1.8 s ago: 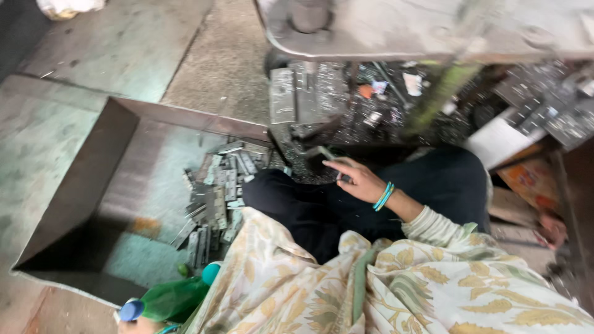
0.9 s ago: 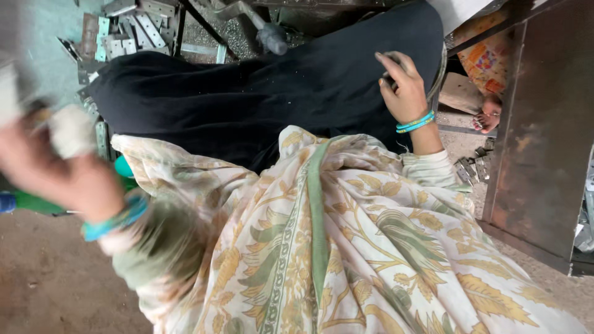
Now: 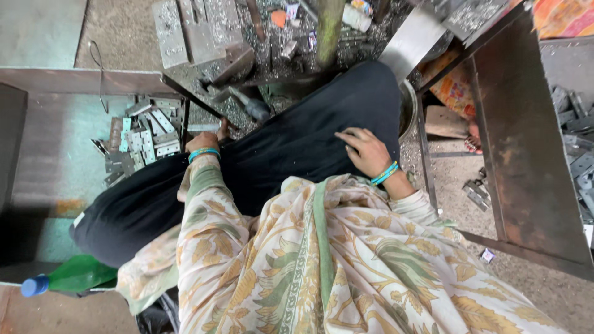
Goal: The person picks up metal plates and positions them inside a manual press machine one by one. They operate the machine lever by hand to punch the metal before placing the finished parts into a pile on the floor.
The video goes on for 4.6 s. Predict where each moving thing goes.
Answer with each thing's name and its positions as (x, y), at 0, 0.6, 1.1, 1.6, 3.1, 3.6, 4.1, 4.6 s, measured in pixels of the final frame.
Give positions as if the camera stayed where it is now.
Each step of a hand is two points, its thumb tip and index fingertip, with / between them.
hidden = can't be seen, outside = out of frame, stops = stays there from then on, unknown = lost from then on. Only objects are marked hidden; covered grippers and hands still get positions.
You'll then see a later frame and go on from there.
metal machine lever with black grip: (250, 104) (250, 104) (250, 104) (268, 115) (246, 95) (246, 94) (245, 91) (254, 98)
steel hinge plate: hidden hidden hidden hidden hidden (211, 30) (211, 20) (209, 17)
left hand: (211, 139)/(209, 139) (187, 96)/(188, 96) (220, 141)/(217, 138) (211, 145)/(207, 143) (173, 80)/(161, 55) (227, 67)/(218, 49) (227, 58)/(226, 59) (223, 54)/(218, 44)
right hand: (348, 148)/(337, 134) (341, 131)/(327, 120) (324, 127)/(310, 119) (297, 119)/(290, 113) (260, 124)/(247, 105) (262, 122)/(253, 92) (262, 110)/(258, 87) (270, 116)/(264, 94)

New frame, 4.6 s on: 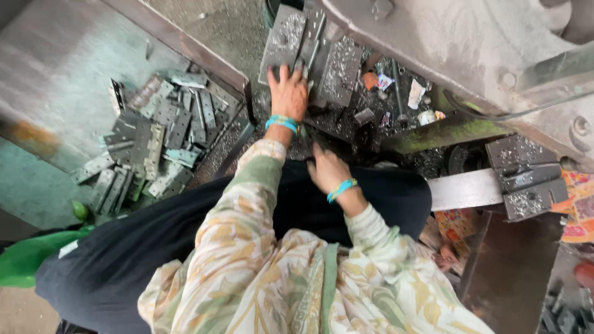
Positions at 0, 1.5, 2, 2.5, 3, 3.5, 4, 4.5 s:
metal machine lever with black grip: (314, 153) (305, 170) (312, 143) (318, 140) (317, 174) (318, 152) (310, 172) (310, 171)
steel hinge plate: (315, 45) (314, 34) (304, 81) (283, 78) (305, 89) (310, 76) (309, 68) (313, 58)
left hand: (303, 85)/(303, 72) (303, 59)/(303, 55) (286, 112)/(293, 97) (279, 90)/(276, 80) (273, 94)/(274, 75) (306, 104)/(298, 91) (301, 96)/(298, 85) (299, 84)/(303, 75)
right hand: (310, 168)/(316, 144) (303, 184)/(311, 155) (301, 164)/(312, 139) (310, 139)/(324, 118) (330, 112)/(333, 99) (315, 146)/(318, 129) (306, 189)/(303, 165) (305, 186)/(305, 174)

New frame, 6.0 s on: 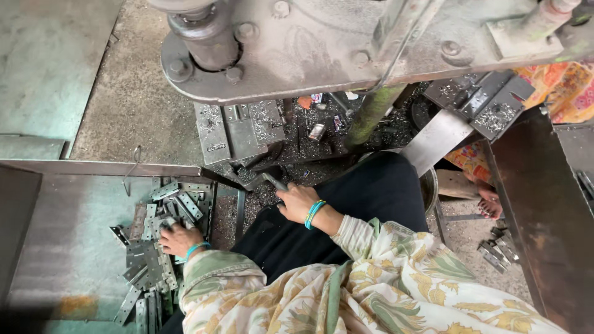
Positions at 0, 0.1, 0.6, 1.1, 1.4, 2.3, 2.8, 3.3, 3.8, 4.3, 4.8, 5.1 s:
metal machine lever with black grip: (281, 187) (281, 189) (279, 195) (281, 200) (283, 196) (283, 199) (295, 209) (289, 204) (285, 205) (289, 206) (295, 209) (281, 196)
steel hinge plate: hidden hidden hidden hidden (169, 223) (239, 130) (240, 123) (236, 116) (232, 111) (232, 105) (239, 109) (235, 112)
left hand: (183, 223)/(172, 223) (186, 224)/(181, 222) (198, 233)/(178, 229) (193, 241)/(182, 234) (181, 236)/(171, 229) (251, 164)/(244, 155) (247, 154)/(243, 140) (242, 140)/(238, 130) (236, 132)/(235, 126) (230, 125)/(230, 119) (236, 129)/(235, 125) (240, 140)/(238, 132)
right hand: (279, 208)/(280, 198) (279, 208)/(280, 198) (281, 210)/(280, 200) (285, 214)/(283, 203) (285, 211)/(283, 201) (283, 213)/(284, 199) (298, 223)/(291, 210) (294, 219)/(290, 209) (291, 221)/(287, 212) (292, 221)/(289, 213) (298, 225)/(293, 217) (285, 214)/(284, 203)

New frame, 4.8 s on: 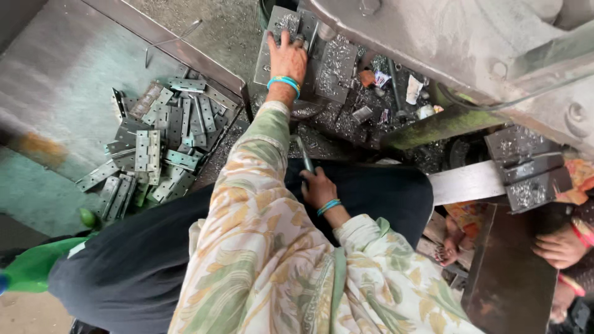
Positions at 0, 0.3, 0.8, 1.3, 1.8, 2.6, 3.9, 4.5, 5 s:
metal machine lever with black grip: (308, 167) (308, 149) (310, 153) (309, 157) (316, 163) (316, 163) (303, 166) stops
steel hinge plate: (312, 35) (308, 36) (300, 69) (296, 85) (311, 95) (301, 71) (303, 38) (304, 36) (304, 30)
left hand: (296, 55)/(296, 49) (295, 68)/(296, 58) (287, 109)/(287, 94) (287, 112)/(288, 98) (288, 93)/(291, 81) (293, 98)/(294, 81) (292, 65)/(294, 54) (294, 66)/(296, 50) (297, 65)/(295, 58)
right hand: (302, 183)/(301, 173) (301, 167)/(304, 156) (300, 170)/(304, 158) (300, 172)/(304, 154) (331, 106)/(335, 90) (305, 132)/(308, 109) (299, 179)/(297, 171) stops

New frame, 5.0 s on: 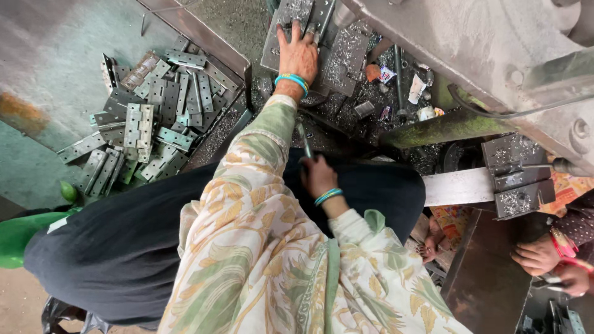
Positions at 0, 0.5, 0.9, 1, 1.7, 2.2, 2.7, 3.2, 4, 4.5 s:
metal machine lever with black grip: (309, 155) (307, 146) (299, 146) (300, 147) (307, 145) (316, 146) (313, 150) (314, 146) (313, 140) (315, 134)
steel hinge plate: hidden hidden hidden hidden (190, 89) (292, 47) (317, 68) (317, 51) (316, 39) (320, 26)
left hand: (312, 54)/(310, 47) (259, 77)/(255, 62) (204, 113)/(196, 102) (210, 115)/(202, 105) (193, 102)/(178, 89) (298, 85)/(290, 61) (316, 109)/(326, 95) (302, 89)/(302, 76) (304, 78)/(301, 70) (303, 68)/(307, 55)
right hand: (302, 169)/(303, 160) (304, 160)/(307, 149) (296, 160)/(298, 149) (297, 160)/(298, 150) (302, 159)/(304, 149) (305, 158)/(308, 146) (305, 158)/(309, 145) (307, 157)/(311, 143) (310, 153)/(313, 144) (311, 150)/(314, 143)

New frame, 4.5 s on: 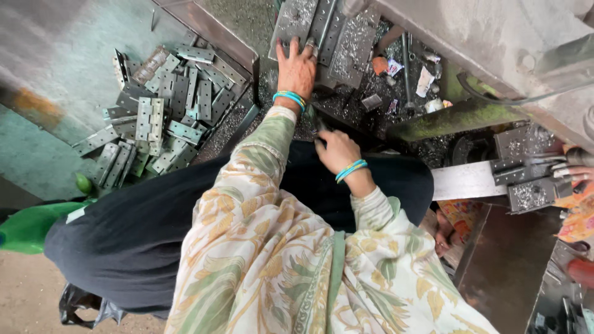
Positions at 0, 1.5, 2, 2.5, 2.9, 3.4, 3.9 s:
metal machine lever with black grip: (322, 133) (316, 138) (311, 154) (317, 142) (317, 140) (324, 152) (324, 152)
steel hinge plate: (326, 26) (326, 19) (327, 17) (314, 67) (314, 76) (337, 71) (316, 54)
left hand: (310, 68)/(313, 55) (313, 48)/(314, 39) (314, 46)/(316, 32) (304, 96)/(303, 82) (303, 96)/(305, 83) (311, 70)/(308, 58) (308, 82)/(308, 62)
right hand: (318, 149)/(321, 142) (312, 151)/(314, 145) (306, 169)/(306, 161) (310, 153)/(313, 146) (311, 148)/(319, 131) (351, 86)/(356, 75) (316, 116)/(319, 101)

